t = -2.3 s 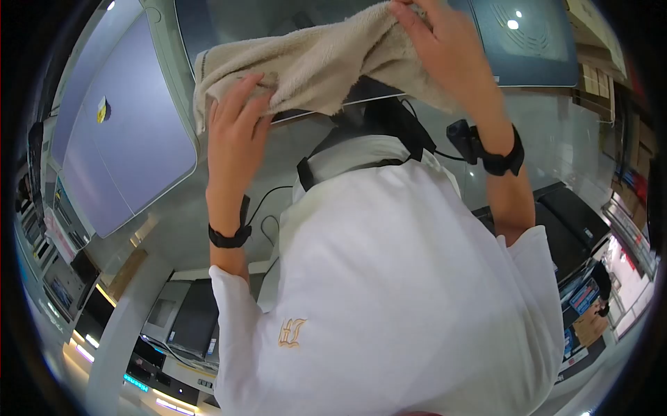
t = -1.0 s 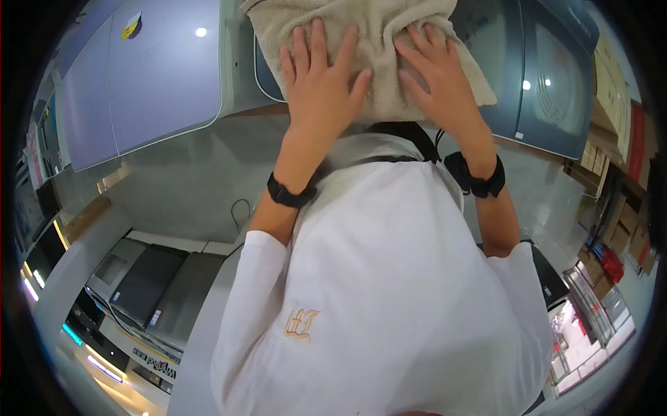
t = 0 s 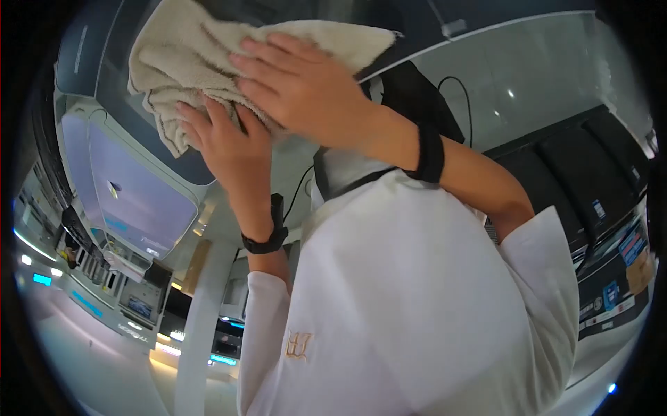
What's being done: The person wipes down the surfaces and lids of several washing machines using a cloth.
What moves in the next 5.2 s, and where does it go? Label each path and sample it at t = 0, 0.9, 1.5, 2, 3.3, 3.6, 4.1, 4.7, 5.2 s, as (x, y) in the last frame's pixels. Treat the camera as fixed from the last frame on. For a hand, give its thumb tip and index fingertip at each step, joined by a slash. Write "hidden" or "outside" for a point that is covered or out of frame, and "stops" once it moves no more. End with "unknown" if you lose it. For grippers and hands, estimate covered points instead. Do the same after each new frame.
left hand: (242, 104)/(202, 86) (534, 6)/outside unknown
right hand: (266, 92)/(250, 74) (561, 43)/(566, 27) (589, 32)/(588, 20) unknown

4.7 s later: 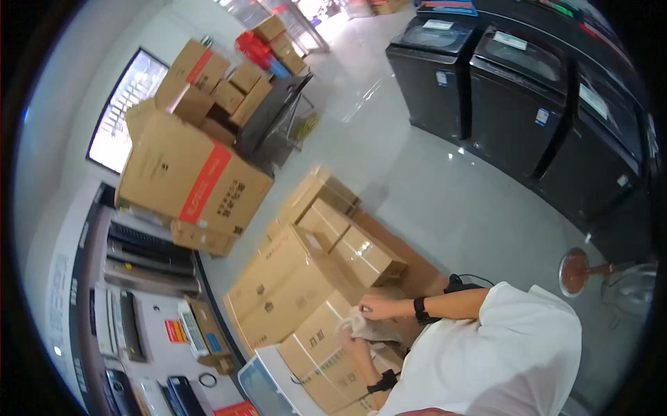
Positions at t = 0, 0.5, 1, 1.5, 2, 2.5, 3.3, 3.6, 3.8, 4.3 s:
beige cleaning cloth: (367, 327) (406, 259) (440, 230) (473, 151) (499, 148) (533, 137) (533, 61) (529, 63) (528, 64) (531, 67)
left hand: (357, 335)/(353, 323) (388, 268)/(384, 255) (430, 228)/(423, 233) (470, 154)/(466, 153) (496, 146)/(494, 140) (524, 130)/(520, 124) (516, 39)/(513, 36) (523, 68)/(522, 59) (523, 65)/(524, 57) (527, 61)/(529, 52)
right hand: (362, 320)/(362, 318) (399, 244)/(395, 251) (438, 207)/(439, 214) (479, 143)/(477, 135) (504, 147)/(505, 142) (545, 148)/(547, 149) (547, 50)/(548, 48) (531, 70)/(530, 60) (535, 72)/(532, 64) (537, 68)/(532, 60)

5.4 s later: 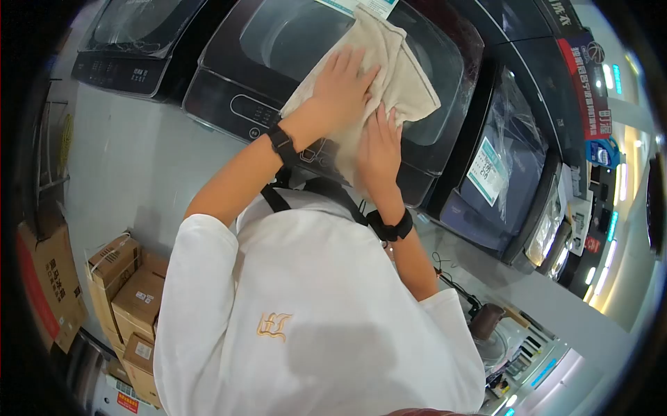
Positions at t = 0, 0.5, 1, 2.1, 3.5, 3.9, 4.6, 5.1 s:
beige cleaning cloth: (373, 88) (365, 86) (329, 88) (372, 112) (370, 102) (376, 108) (318, 90) (327, 97)
left hand: (365, 93)/(379, 65) (353, 101)/(353, 72) (293, 102)/(282, 70) (365, 104)/(377, 70) (364, 92)/(355, 56) (359, 104)/(350, 70) (292, 86)/(301, 57) (304, 85)/(310, 58)
right hand: (364, 133)/(369, 111) (373, 111)/(375, 87) (355, 139)/(361, 108) (415, 150)/(414, 132) (390, 112)/(393, 91) (411, 127)/(411, 108) (336, 123)/(333, 102) (352, 112)/(349, 91)

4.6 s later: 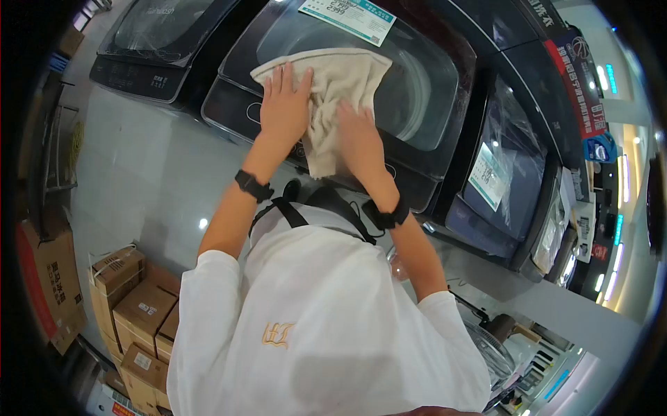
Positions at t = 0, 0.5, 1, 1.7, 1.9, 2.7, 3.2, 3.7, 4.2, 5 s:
beige cleaning cloth: (327, 99) (335, 105) (343, 112) (407, 136) (416, 142) (414, 131) (417, 130) (416, 137) (414, 133) (409, 111)
left hand: (304, 96)/(312, 69) (315, 94)/(320, 70) (323, 90)/(324, 67) (391, 162)/(394, 126) (398, 155)/(400, 119) (395, 127)/(380, 94) (397, 120)/(389, 92) (387, 124)/(389, 99) (384, 113)/(390, 94) (381, 106)/(383, 83)
right hand: (344, 129)/(341, 109) (358, 119)/(354, 100) (373, 117)/(370, 99) (425, 166)/(426, 151) (438, 165)/(438, 151) (436, 148)/(436, 132) (436, 140)/(442, 122) (442, 157)/(440, 142) (439, 166)/(435, 151) (413, 135)/(419, 121)

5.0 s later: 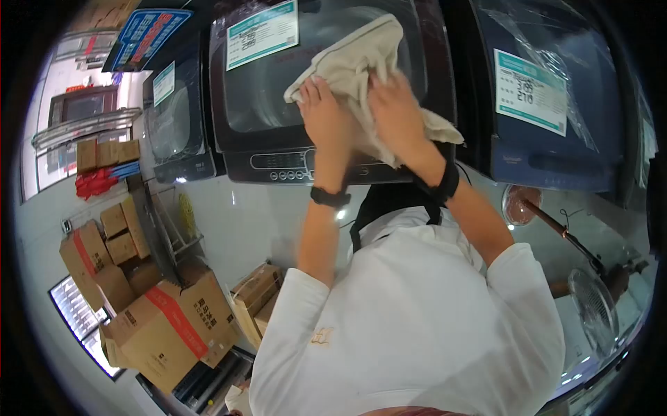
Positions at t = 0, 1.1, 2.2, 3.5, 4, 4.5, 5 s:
beige cleaning cloth: (360, 83) (180, 126) (227, 149) (417, 137) (476, 292) (471, 359) (517, 370)
left hand: (332, 98)/(317, 77) (206, 124)/(210, 115) (219, 165)/(218, 160) (378, 160)/(405, 130) (439, 240)/(446, 240) (476, 292)/(475, 290) (505, 327)/(505, 324)
right hand: (375, 107)/(372, 87) (221, 93)/(207, 93) (280, 158)/(259, 143) (427, 165)/(428, 143) (438, 263)/(456, 260) (471, 330)/(490, 338) (507, 365)/(513, 369)

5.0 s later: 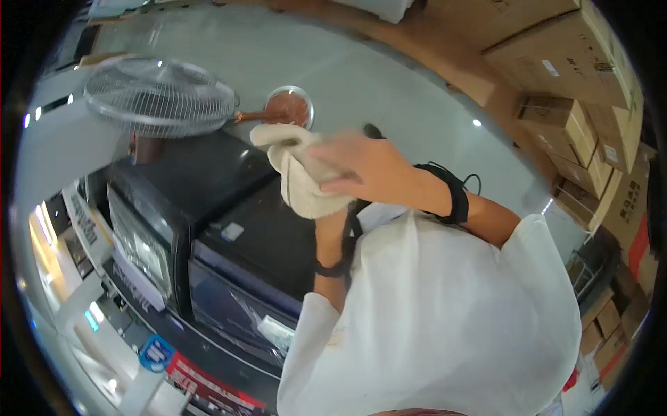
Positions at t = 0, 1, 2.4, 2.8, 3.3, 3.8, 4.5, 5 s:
beige cleaning cloth: (304, 172) hidden hidden hidden hidden hidden hidden outside
right hand: (332, 190)/(316, 161) outside unknown

